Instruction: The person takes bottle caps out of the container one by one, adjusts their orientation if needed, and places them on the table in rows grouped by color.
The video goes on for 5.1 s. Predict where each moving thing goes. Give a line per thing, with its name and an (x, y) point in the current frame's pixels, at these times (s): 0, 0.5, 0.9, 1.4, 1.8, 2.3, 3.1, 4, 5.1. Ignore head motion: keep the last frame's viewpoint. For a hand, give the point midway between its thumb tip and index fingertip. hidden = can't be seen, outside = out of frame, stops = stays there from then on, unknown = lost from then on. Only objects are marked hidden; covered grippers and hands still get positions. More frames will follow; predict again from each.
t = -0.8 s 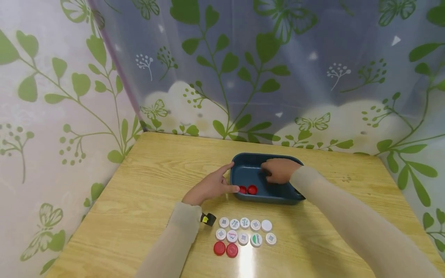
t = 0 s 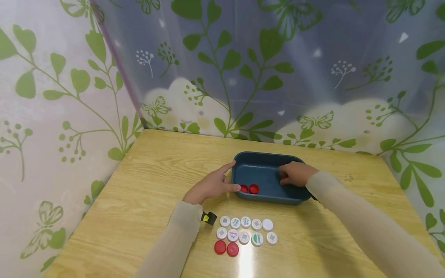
red bottle cap: hidden hidden (277, 168) (250, 263) (244, 255) stops
right hand: (280, 180) (279, 180) (270, 174) (246, 259) (244, 256) (246, 260) (259, 194) (260, 186) (257, 192)

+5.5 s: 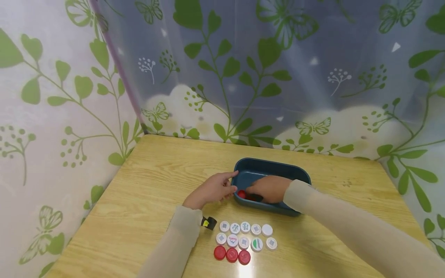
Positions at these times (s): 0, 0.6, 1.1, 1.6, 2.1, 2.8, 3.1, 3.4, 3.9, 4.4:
red bottle cap: (258, 196) (263, 195) (267, 194) (263, 188) (262, 200) (259, 263) (259, 263) (257, 260) stops
right hand: (252, 196) (270, 193) (267, 193) (261, 187) (258, 199) (260, 262) (259, 266) (259, 266) (260, 263) (261, 204)

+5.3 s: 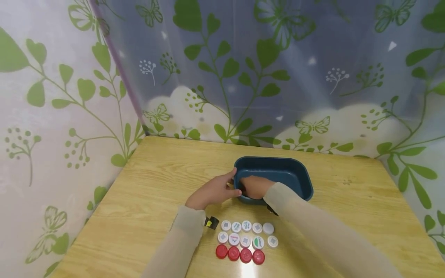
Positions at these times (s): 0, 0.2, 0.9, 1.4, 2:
red bottle cap: hidden hidden hidden (284, 227) (275, 258)
right hand: (240, 189) (240, 188) (242, 183) (273, 222) (269, 257)

